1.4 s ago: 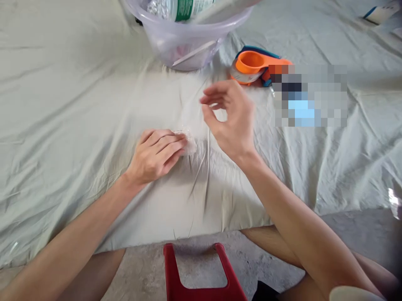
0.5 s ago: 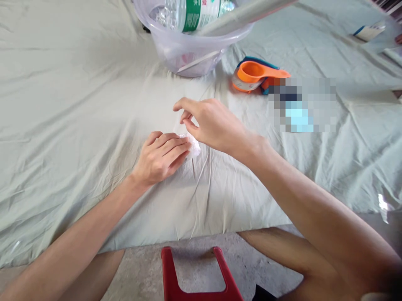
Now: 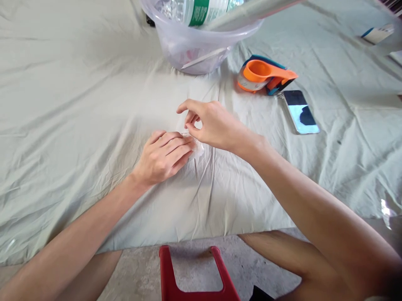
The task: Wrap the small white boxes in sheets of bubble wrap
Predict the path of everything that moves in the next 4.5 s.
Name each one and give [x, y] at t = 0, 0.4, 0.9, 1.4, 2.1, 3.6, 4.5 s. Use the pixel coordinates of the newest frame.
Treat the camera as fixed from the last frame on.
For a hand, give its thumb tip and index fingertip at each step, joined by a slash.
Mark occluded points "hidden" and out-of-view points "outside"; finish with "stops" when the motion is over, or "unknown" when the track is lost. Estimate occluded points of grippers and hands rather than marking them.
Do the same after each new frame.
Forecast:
strip of clear tape: [185, 131] hidden hidden hidden [188, 135] [193, 133] [188, 128]
right hand: [191, 124]/[176, 118] [184, 122]/[168, 114] [186, 134]/[175, 123] [190, 133]/[178, 114] [190, 137]/[179, 119] [193, 132]/[195, 133] [182, 125]/[192, 121]

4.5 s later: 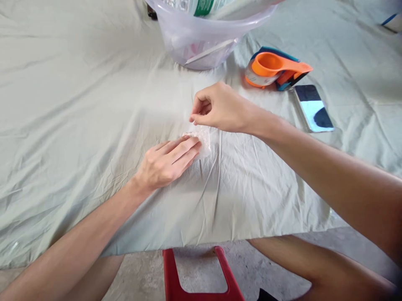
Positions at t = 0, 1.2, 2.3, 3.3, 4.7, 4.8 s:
strip of clear tape: [193, 128] [191, 137] hidden hidden hidden hidden
left hand: [193, 148]/[207, 147] [192, 146]/[197, 145] [193, 150]/[196, 124] [198, 152]/[197, 122] [192, 154]/[209, 134] [192, 154]/[207, 133]
right hand: [187, 125]/[198, 121] [185, 139]/[192, 144] unknown

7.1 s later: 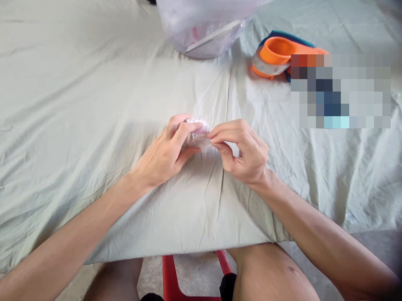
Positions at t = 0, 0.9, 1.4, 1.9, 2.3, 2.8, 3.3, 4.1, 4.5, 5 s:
sheet of bubble wrap: [199, 135] [198, 134] [199, 135] [197, 136] [198, 137] [198, 138] [198, 137] [193, 136] [193, 139] [188, 141]
small white box with red logo: [196, 135] [196, 132] [196, 133] [195, 136] [194, 135] [195, 137] [195, 135] [191, 132] [189, 130] hidden
strip of clear tape: [207, 138] [225, 138] [289, 178] [362, 225] [354, 231] [354, 232] [362, 224] stops
left hand: [191, 145]/[202, 129] [190, 145]/[201, 128] [191, 146]/[200, 128] [194, 148]/[201, 127] [200, 150]/[201, 126] [203, 152]/[200, 124] [196, 148]/[199, 125] [188, 139]/[194, 110] [186, 137]/[198, 125] [177, 132]/[189, 114]
right hand: [217, 139]/[211, 144] [242, 133]/[245, 134] [247, 111]/[247, 104] [346, 226]/outside [355, 257]/[362, 228] [306, 222]/[303, 201] [340, 242]/[325, 181] [198, 138]/[194, 142] [208, 141]/[198, 144] [193, 134]/[184, 124]

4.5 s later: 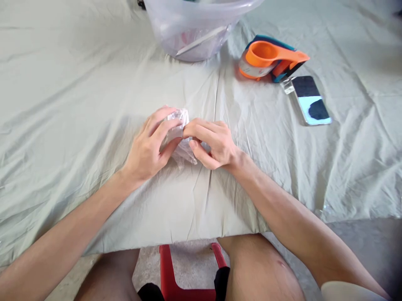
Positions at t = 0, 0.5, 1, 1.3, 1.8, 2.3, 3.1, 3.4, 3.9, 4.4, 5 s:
sheet of bubble wrap: [181, 138] [177, 139] [179, 142] [178, 140] [180, 135] [181, 146] [183, 152] [169, 152] [177, 140] stops
small white box with red logo: [177, 130] hidden hidden hidden [179, 130] [177, 131] [190, 127] [194, 123] [212, 99] [189, 118] [218, 96]
left hand: [175, 135]/[185, 124] [166, 131]/[176, 115] [181, 141]/[184, 124] [169, 136]/[182, 129] [162, 120]/[121, 80] [145, 112]/[149, 113] [176, 148]/[184, 145] [160, 123]/[164, 123] [177, 146]/[173, 119] [184, 149]/[169, 117] [183, 148]/[169, 118]
right hand: [194, 139]/[184, 142] [183, 133]/[173, 124] [191, 123]/[187, 119] [201, 121]/[191, 121] [212, 125]/[199, 129] [178, 133]/[169, 117] [173, 139]/[178, 119] [179, 129]/[182, 110] [201, 103]/[208, 89] [183, 132]/[187, 106] [210, 96]/[212, 87]

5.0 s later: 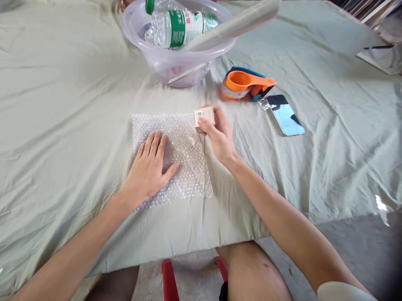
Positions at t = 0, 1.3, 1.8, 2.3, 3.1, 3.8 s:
small white box with red logo: [204, 119] [230, 104] stops
left hand: [178, 162]/[164, 136] [177, 162]/[165, 134] [149, 142]/[149, 123] [152, 141]/[147, 117] [151, 145]/[154, 127] [155, 145]/[153, 127]
right hand: [197, 120]/[198, 111] [180, 144]/[175, 118] [179, 148]/[176, 123] [182, 143]/[181, 120] [184, 139]/[179, 124] [186, 137]/[176, 125]

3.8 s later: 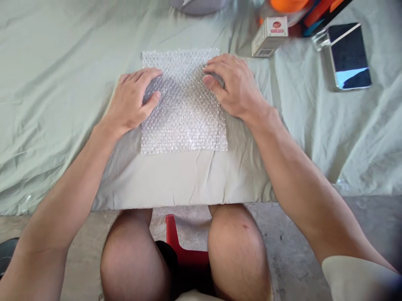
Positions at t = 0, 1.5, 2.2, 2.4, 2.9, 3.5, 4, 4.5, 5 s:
sheet of bubble wrap: [183, 100] [183, 100] [192, 116] [233, 103] [221, 144] [199, 145] [194, 146] [195, 146] [198, 146]
small white box with red logo: [269, 37] [260, 40] [205, 106] [217, 102] [201, 130] [196, 126] [195, 130] stops
left hand: [163, 93]/[161, 74] [154, 127]/[154, 103] [158, 128]/[162, 98] [145, 96]/[156, 59] [207, 124]/[208, 128] [179, 151]/[180, 117] [177, 154]/[172, 122] [169, 149]/[164, 119] [163, 145]/[155, 113]
right hand: [202, 76]/[190, 71] [235, 50]/[256, 22] [203, 123]/[198, 89] [216, 107]/[207, 89] [196, 141]/[193, 126] [199, 137]/[191, 119] [199, 140]/[193, 123] [193, 140]/[193, 124] [224, 116]/[236, 116]

